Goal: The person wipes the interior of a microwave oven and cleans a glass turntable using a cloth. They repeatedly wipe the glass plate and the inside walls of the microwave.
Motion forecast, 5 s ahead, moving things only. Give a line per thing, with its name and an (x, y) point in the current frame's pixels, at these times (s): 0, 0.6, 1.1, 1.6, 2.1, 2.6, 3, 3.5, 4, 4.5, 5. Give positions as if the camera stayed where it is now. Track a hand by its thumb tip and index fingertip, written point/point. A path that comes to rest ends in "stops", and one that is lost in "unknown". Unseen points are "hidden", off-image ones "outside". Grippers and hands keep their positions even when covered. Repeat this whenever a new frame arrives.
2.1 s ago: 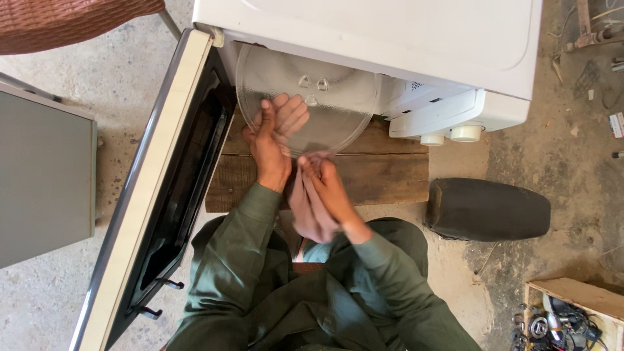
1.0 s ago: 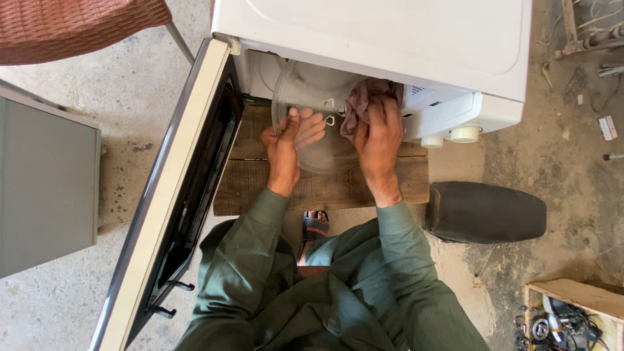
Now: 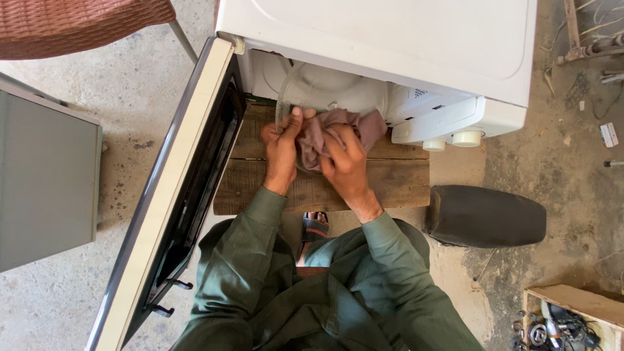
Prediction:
round clear glass turntable plate: (332, 113) (327, 111) (316, 107) (309, 112) (319, 108) (324, 108) (331, 119) (327, 109) (323, 111) (325, 109) (327, 105)
dusty pink cloth: (330, 135) (343, 96) (290, 99) (321, 126) (337, 133) (310, 121) (324, 105) (362, 97) (378, 109) (366, 134) (337, 159)
left hand: (297, 113)/(307, 122) (280, 108)/(293, 89) (252, 100)/(281, 86) (253, 98)/(273, 92) (265, 94)/(284, 88) (273, 93)/(293, 95) (291, 98)/(305, 100) (270, 90)/(290, 89) (261, 91)/(283, 90) (263, 92)/(283, 91) (267, 96)/(285, 92)
right hand: (328, 143)/(327, 130) (332, 105)/(349, 68) (286, 142)/(271, 113) (312, 156)/(309, 133) (310, 149)/(334, 123) (298, 158)/(294, 127) (315, 122)/(331, 88) (361, 100)/(378, 81) (377, 109)/(381, 97) (374, 130)/(375, 116) (344, 159)/(342, 146)

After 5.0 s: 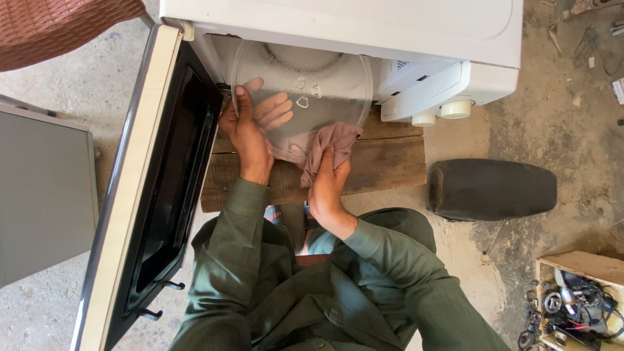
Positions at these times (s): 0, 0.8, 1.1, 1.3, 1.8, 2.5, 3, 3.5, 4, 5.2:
round clear glass turntable plate: (304, 93) (310, 84) (311, 110) (313, 112) (304, 93) (313, 100) (308, 90) (313, 99) (310, 94) (304, 93)
dusty pink cloth: (324, 148) (364, 121) (374, 110) (373, 113) (330, 147) (369, 114) (339, 137) (369, 114) (360, 117) (319, 111)
left hand: (238, 89)/(260, 83) (241, 84)/(279, 90) (255, 86)/(275, 92) (257, 89)/(275, 93) (245, 90)/(261, 87) (264, 91)/(281, 93) (263, 100)/(276, 95) (263, 90)/(288, 96) (263, 91)/(276, 93) (260, 91)/(273, 90)
right hand: (331, 148)/(329, 134) (374, 109)/(363, 114) (381, 101)/(368, 102) (379, 110)/(371, 99) (337, 139)/(333, 132) (374, 111)/(366, 105) (344, 134)/(337, 129) (373, 102)/(366, 109) (367, 113)/(360, 104) (306, 133)/(329, 97)

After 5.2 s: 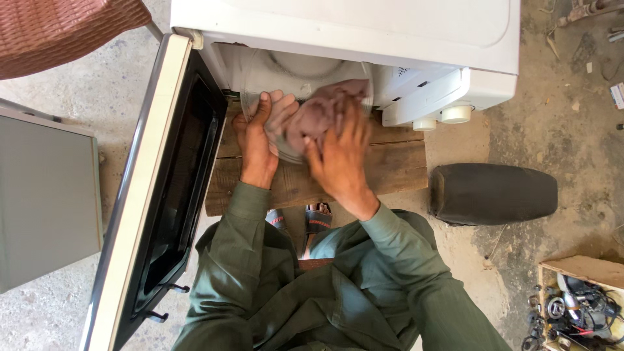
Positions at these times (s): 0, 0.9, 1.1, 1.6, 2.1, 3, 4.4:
round clear glass turntable plate: (307, 98) (311, 105) (310, 106) (307, 103) (303, 104) (301, 106) (318, 116)
dusty pink cloth: (322, 115) (291, 90) (323, 89) (280, 107) (308, 159) (328, 95) (363, 155)
left hand: (265, 96)/(277, 95) (238, 91)/(267, 87) (241, 94)/(272, 82) (234, 98)/(256, 81) (229, 90)/(264, 80) (236, 91)/(265, 85) (245, 95)/(280, 103)
right hand: (309, 136)/(331, 101) (272, 70)/(282, 50) (295, 56)/(304, 38) (264, 126)/(251, 96) (296, 180)/(280, 153) (309, 80)/(313, 62) (360, 145)/(357, 129)

